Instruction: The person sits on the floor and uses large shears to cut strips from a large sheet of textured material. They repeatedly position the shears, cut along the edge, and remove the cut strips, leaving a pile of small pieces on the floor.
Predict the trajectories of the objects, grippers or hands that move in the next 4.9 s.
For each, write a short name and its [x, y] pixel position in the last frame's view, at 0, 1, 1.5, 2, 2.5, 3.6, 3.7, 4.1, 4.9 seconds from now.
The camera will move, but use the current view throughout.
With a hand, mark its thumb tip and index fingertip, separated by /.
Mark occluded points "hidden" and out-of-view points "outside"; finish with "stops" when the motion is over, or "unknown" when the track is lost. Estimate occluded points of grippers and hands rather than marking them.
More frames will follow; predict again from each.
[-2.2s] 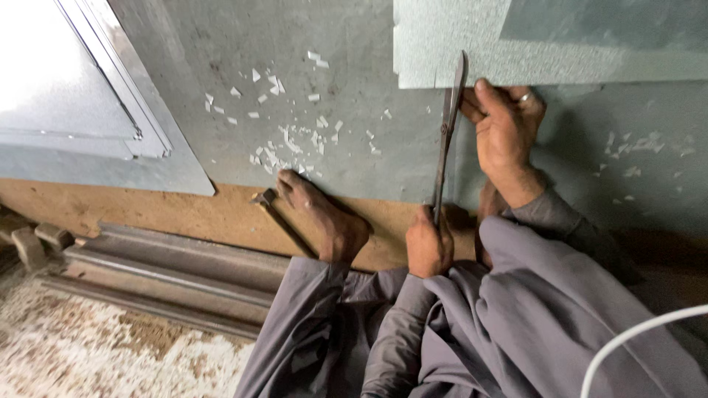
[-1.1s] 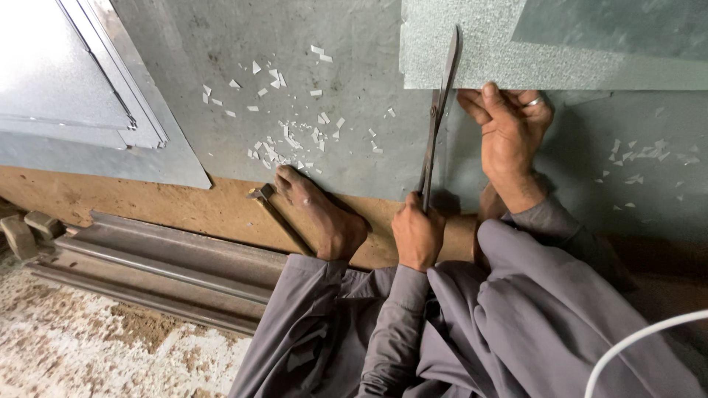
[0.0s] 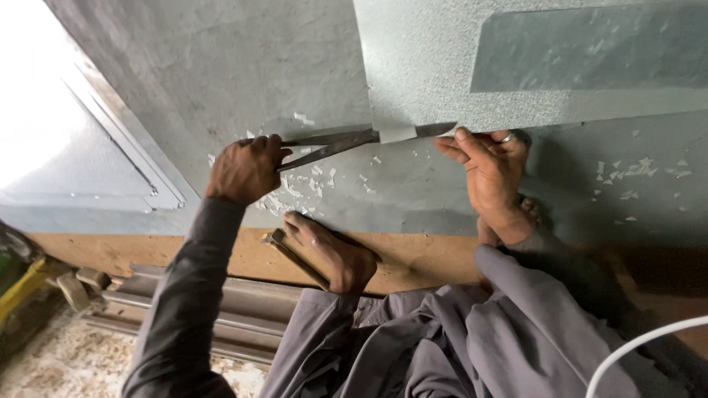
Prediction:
large metal shears: [348, 140] [353, 136] [347, 136] [350, 155] [406, 206] [406, 263] stops
large textured metal sheet: [520, 66] [511, 54] [503, 53] [528, 53] [561, 31] [389, 14] [381, 12] [364, 19] outside
left hand: [282, 151]/[271, 152] [295, 145]/[278, 137] [273, 145]/[273, 138] [295, 179]/[298, 169] [405, 272]/[390, 264] [386, 170]/[380, 167] [387, 168]/[371, 163] [381, 153]/[397, 159] [347, 168]/[369, 183]
right hand: [462, 133]/[461, 133] [477, 117]/[460, 142] [475, 116]/[466, 138] [480, 116]/[473, 138] [483, 114]/[487, 136] [453, 134]/[444, 148] [449, 131]/[452, 145] [446, 115]/[435, 134] [702, 55]/[681, 77]

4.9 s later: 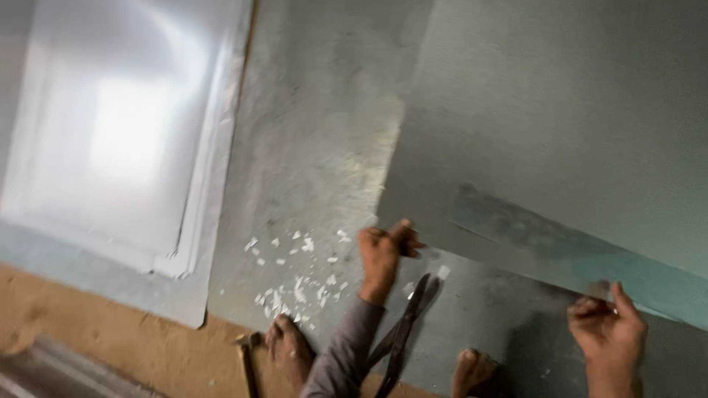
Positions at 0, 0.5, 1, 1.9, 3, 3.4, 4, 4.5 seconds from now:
large metal shears: [406, 321] [406, 321] [441, 320] [439, 287] [427, 335] stops
large textured metal sheet: [559, 144] [690, 118] outside [644, 91] [606, 117] [549, 129] [485, 125] [485, 122]
left hand: [406, 221]/[411, 237] [377, 108]/[383, 118] [452, 284]/[457, 294] [462, 280]/[462, 285] [475, 305]/[473, 307] [410, 269]/[406, 273] [420, 291]/[405, 284] [421, 287]/[405, 278]
right hand: [618, 292]/[606, 301] [570, 180]/[556, 180] [548, 211]/[525, 210] [571, 341]/[564, 354] [488, 320]/[490, 317] [494, 287]/[484, 288] [505, 255]/[501, 262] [510, 250]/[505, 261]

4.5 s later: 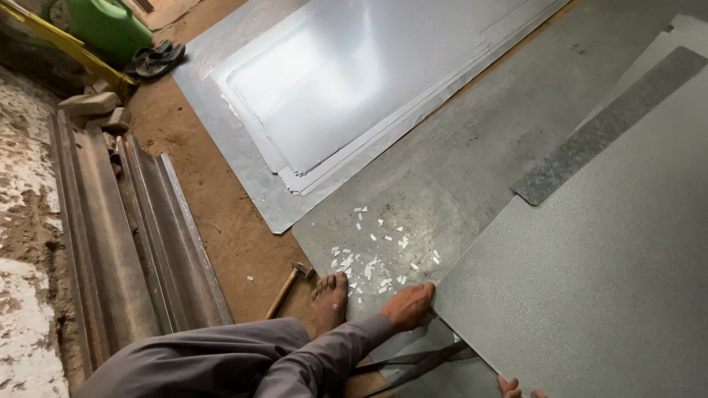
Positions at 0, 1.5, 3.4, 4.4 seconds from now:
large metal shears: [426, 358] [405, 291] [407, 247] [407, 247]
large textured metal sheet: [603, 254] [599, 229] [578, 221] [558, 235]
left hand: [430, 315]/[425, 298] [383, 294]/[373, 295] [431, 286]/[431, 276] [419, 267]/[425, 245]
right hand: [514, 353]/[500, 356] [509, 330]/[487, 337] [475, 312]/[460, 322] [436, 285]/[436, 252]

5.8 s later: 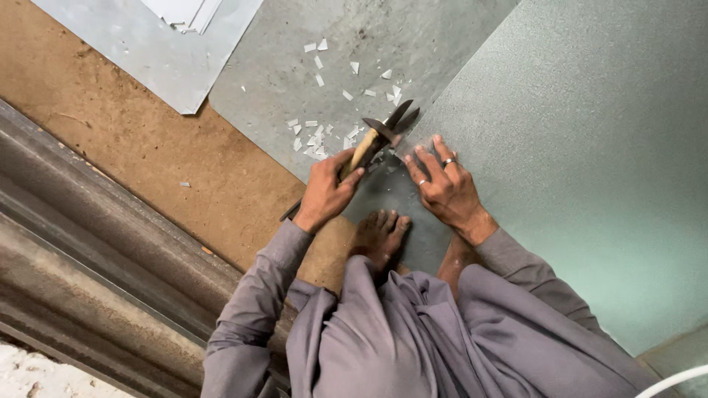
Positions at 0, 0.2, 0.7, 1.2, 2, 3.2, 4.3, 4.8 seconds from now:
large textured metal sheet: [586, 149] [586, 149] [586, 149] [586, 149] [586, 149] [595, 124] [596, 129] [642, 127]
long mottled metal strip: hidden hidden hidden hidden hidden [486, 50] [484, 46] [521, 18]
wooden-handled hammer: [352, 164] [354, 161] [320, 143] [291, 137] [283, 141] stops
left hand: [361, 169]/[356, 150] [357, 172]/[353, 149] [349, 171]/[336, 155] [329, 147]/[314, 136] [382, 158]/[391, 135] [390, 149]/[392, 125] [375, 158]/[393, 128] [384, 154]/[400, 121]
right hand: [427, 171]/[409, 156] [425, 169]/[408, 153] [422, 171]/[406, 149] [421, 169]/[405, 146] [416, 167]/[403, 146] [440, 146]/[443, 107] [424, 139]/[425, 88] [430, 136]/[431, 85]

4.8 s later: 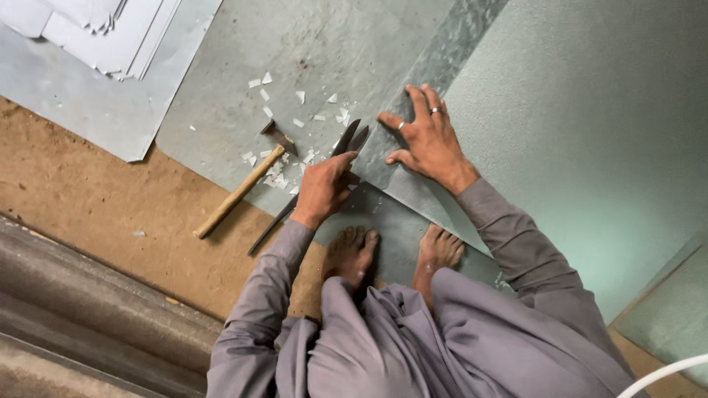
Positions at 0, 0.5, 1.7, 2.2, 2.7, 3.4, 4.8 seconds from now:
large metal shears: [327, 168] [327, 168] [327, 168] [322, 179] [329, 228] [339, 218] [383, 208]
large textured metal sheet: [570, 144] [573, 152] [530, 145] [522, 144] [543, 161] [502, 175] [486, 206]
long mottled metal strip: [448, 61] [448, 63] [434, 86] [432, 89] [428, 85] [405, 111] [390, 134]
left hand: [346, 187]/[357, 155] [345, 182]/[356, 158] [339, 180]/[348, 154] [293, 245]/[286, 229] [300, 305]/[309, 290] [299, 306]/[302, 280] [334, 259]/[321, 256]
right hand: [388, 163]/[381, 117] [387, 166]/[378, 122] [369, 180]/[362, 151] [378, 185]/[380, 163] [367, 174]/[366, 149] [366, 174]/[362, 146] [374, 175]/[372, 147]

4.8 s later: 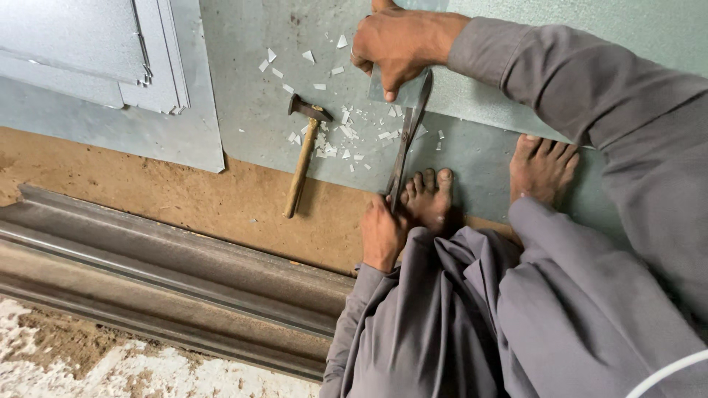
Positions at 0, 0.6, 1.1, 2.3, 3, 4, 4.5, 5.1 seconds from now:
large metal shears: [406, 137] [404, 142] [403, 136] [374, 130] [379, 129] [385, 90] stops
large textured metal sheet: [564, 66] [566, 58] [551, 69] [538, 59] [545, 53] [539, 21] [539, 16] [531, 16]
left hand: [398, 202]/[386, 203] [401, 215]/[383, 196] [402, 197]/[386, 200] [322, 185]/[314, 164] [322, 178]/[320, 170] [417, 173]/[408, 170] [418, 168]/[408, 173] [419, 168]/[411, 172]
right hand: [394, 102]/[379, 74] [404, 80]/[412, 54] [434, 118]/[425, 104] [429, 117]/[419, 103] [429, 110]/[429, 101] [397, 65]/[387, 61] stops

